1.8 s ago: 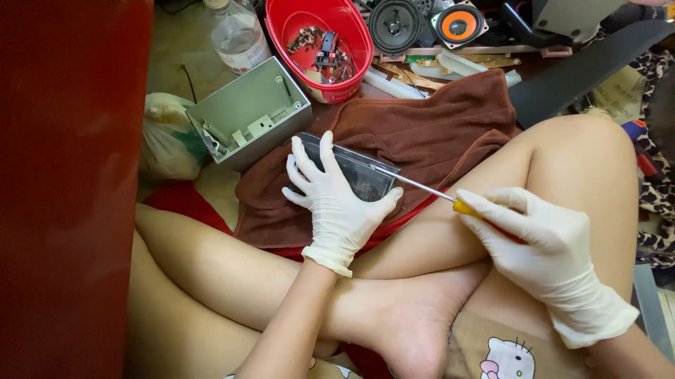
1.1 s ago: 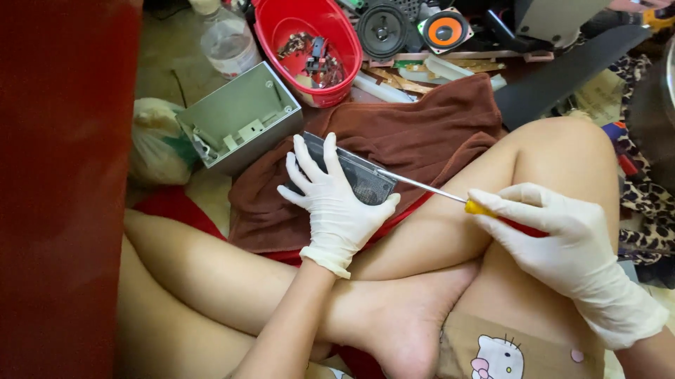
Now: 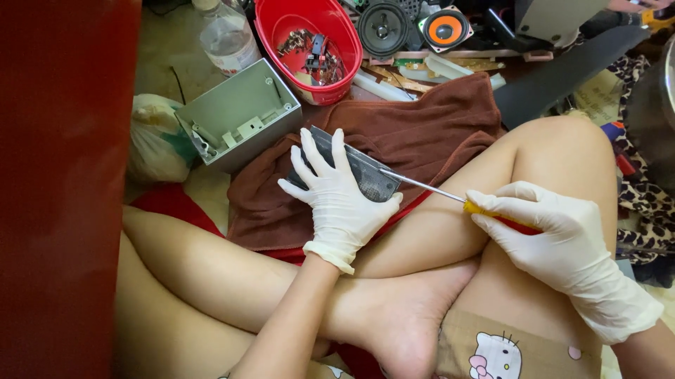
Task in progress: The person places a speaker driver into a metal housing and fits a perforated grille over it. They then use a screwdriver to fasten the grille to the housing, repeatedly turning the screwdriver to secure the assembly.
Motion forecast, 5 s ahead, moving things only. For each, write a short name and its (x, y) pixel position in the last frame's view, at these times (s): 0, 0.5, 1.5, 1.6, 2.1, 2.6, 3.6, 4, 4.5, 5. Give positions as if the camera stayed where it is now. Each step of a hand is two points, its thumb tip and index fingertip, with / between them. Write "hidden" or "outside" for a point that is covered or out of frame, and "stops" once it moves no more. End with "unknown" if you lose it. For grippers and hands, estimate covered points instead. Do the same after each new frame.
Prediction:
yellow and red screwdriver: (470, 205) (477, 208) (466, 205) (467, 206) (472, 202) (470, 204) (471, 146) (399, 129) (392, 136) (392, 136)
black speaker front panel with grille: (352, 169) (353, 166) (349, 169) (349, 170) (349, 167) (347, 168) (340, 173) (325, 170) (339, 169) (339, 160)
left hand: (400, 197)/(338, 132) (403, 195)/(343, 130) (398, 194)/(335, 131) (399, 196)/(336, 131) (398, 194)/(337, 130) (397, 193)/(334, 132) (395, 181)/(315, 138) (378, 142)/(281, 147) (332, 136)/(285, 149) (312, 156)/(316, 143)
right hand: (484, 219)/(476, 198) (486, 219)/(478, 202) (479, 216)/(472, 195) (480, 219)/(472, 198) (484, 216)/(478, 193) (482, 216)/(476, 193) (478, 163)/(479, 133) (392, 172)/(380, 121) (352, 164)/(352, 150) (362, 133)/(340, 122)

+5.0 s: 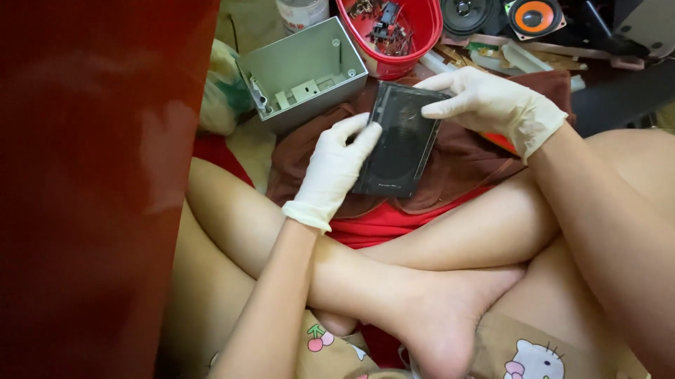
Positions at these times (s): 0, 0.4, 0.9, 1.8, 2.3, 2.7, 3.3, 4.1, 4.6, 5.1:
black speaker front panel with grille: (399, 141) (402, 144) (418, 153) (436, 163) (440, 165) (441, 167) (442, 176) stops
left hand: (376, 132)/(377, 120) (396, 143)/(382, 133) (420, 162)/(404, 141) (418, 140)/(402, 162) (424, 141)/(410, 163) (423, 146)/(407, 169) (424, 147)/(408, 167) (420, 146)/(404, 168) stops
right hand: (429, 117)/(405, 101) (402, 136)/(412, 54) (412, 159)/(423, 100) (433, 199)/(429, 138) (435, 186)/(439, 154) (434, 185)/(439, 141) (436, 188)/(429, 160) (439, 203)/(436, 174) stops

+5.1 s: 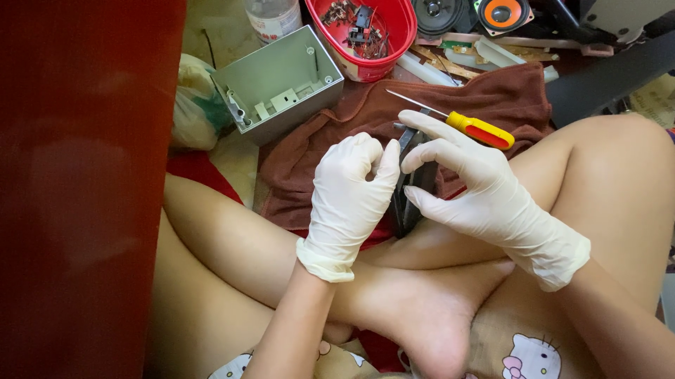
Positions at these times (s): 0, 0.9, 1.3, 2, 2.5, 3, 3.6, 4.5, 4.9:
black speaker front panel with grille: (415, 178) (412, 174) (410, 176) (417, 170) (416, 168) (409, 164) (396, 160) stops
left hand: (392, 150)/(377, 170) (391, 151)/(381, 168) (385, 144)/(381, 166) (389, 155)/(377, 171) (391, 154)/(382, 171) (404, 154)/(373, 163) (394, 137)/(364, 144) (392, 137)/(370, 138) (393, 146)/(364, 142)
right hand: (418, 201)/(413, 177) (416, 197)/(394, 160) (412, 190)/(399, 168) (430, 187)/(438, 109) (424, 182)/(433, 99) (408, 176)/(432, 90) (389, 145)/(403, 105) (420, 123)/(421, 101) (412, 131)/(417, 108)

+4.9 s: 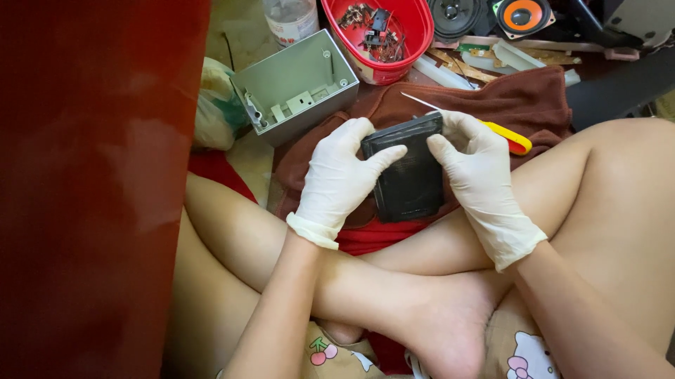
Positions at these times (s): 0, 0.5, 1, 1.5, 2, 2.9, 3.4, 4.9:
black speaker front panel with grille: (406, 167) (400, 173) (397, 167) (389, 169) (397, 177) stops
left hand: (406, 153)/(376, 148) (384, 153)/(363, 155) (373, 153)/(357, 167) (344, 118)/(357, 108) (366, 123)/(387, 125) (361, 125)/(385, 124) (362, 124)/(387, 124) (382, 127)/(380, 127)
right hand: (425, 137)/(431, 113) (402, 156)/(413, 116) (381, 185)/(417, 127) (367, 207)/(398, 130) (380, 169)/(396, 141) (392, 157)/(400, 143) (387, 153)/(388, 144) (393, 152)/(399, 138)

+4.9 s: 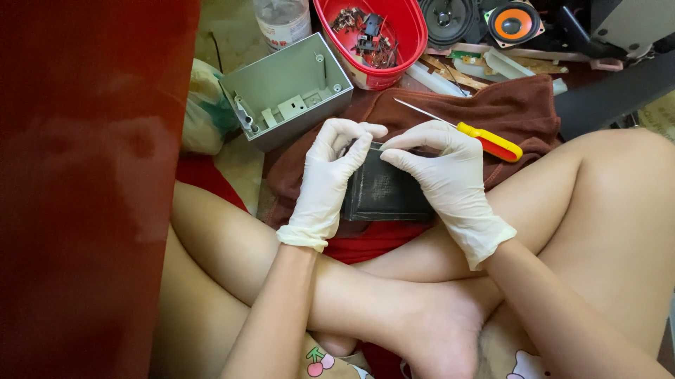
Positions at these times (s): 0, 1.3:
left hand: (372, 133)/(370, 133) (352, 125)/(377, 129)
right hand: (382, 158)/(388, 143) (373, 170)/(381, 142)

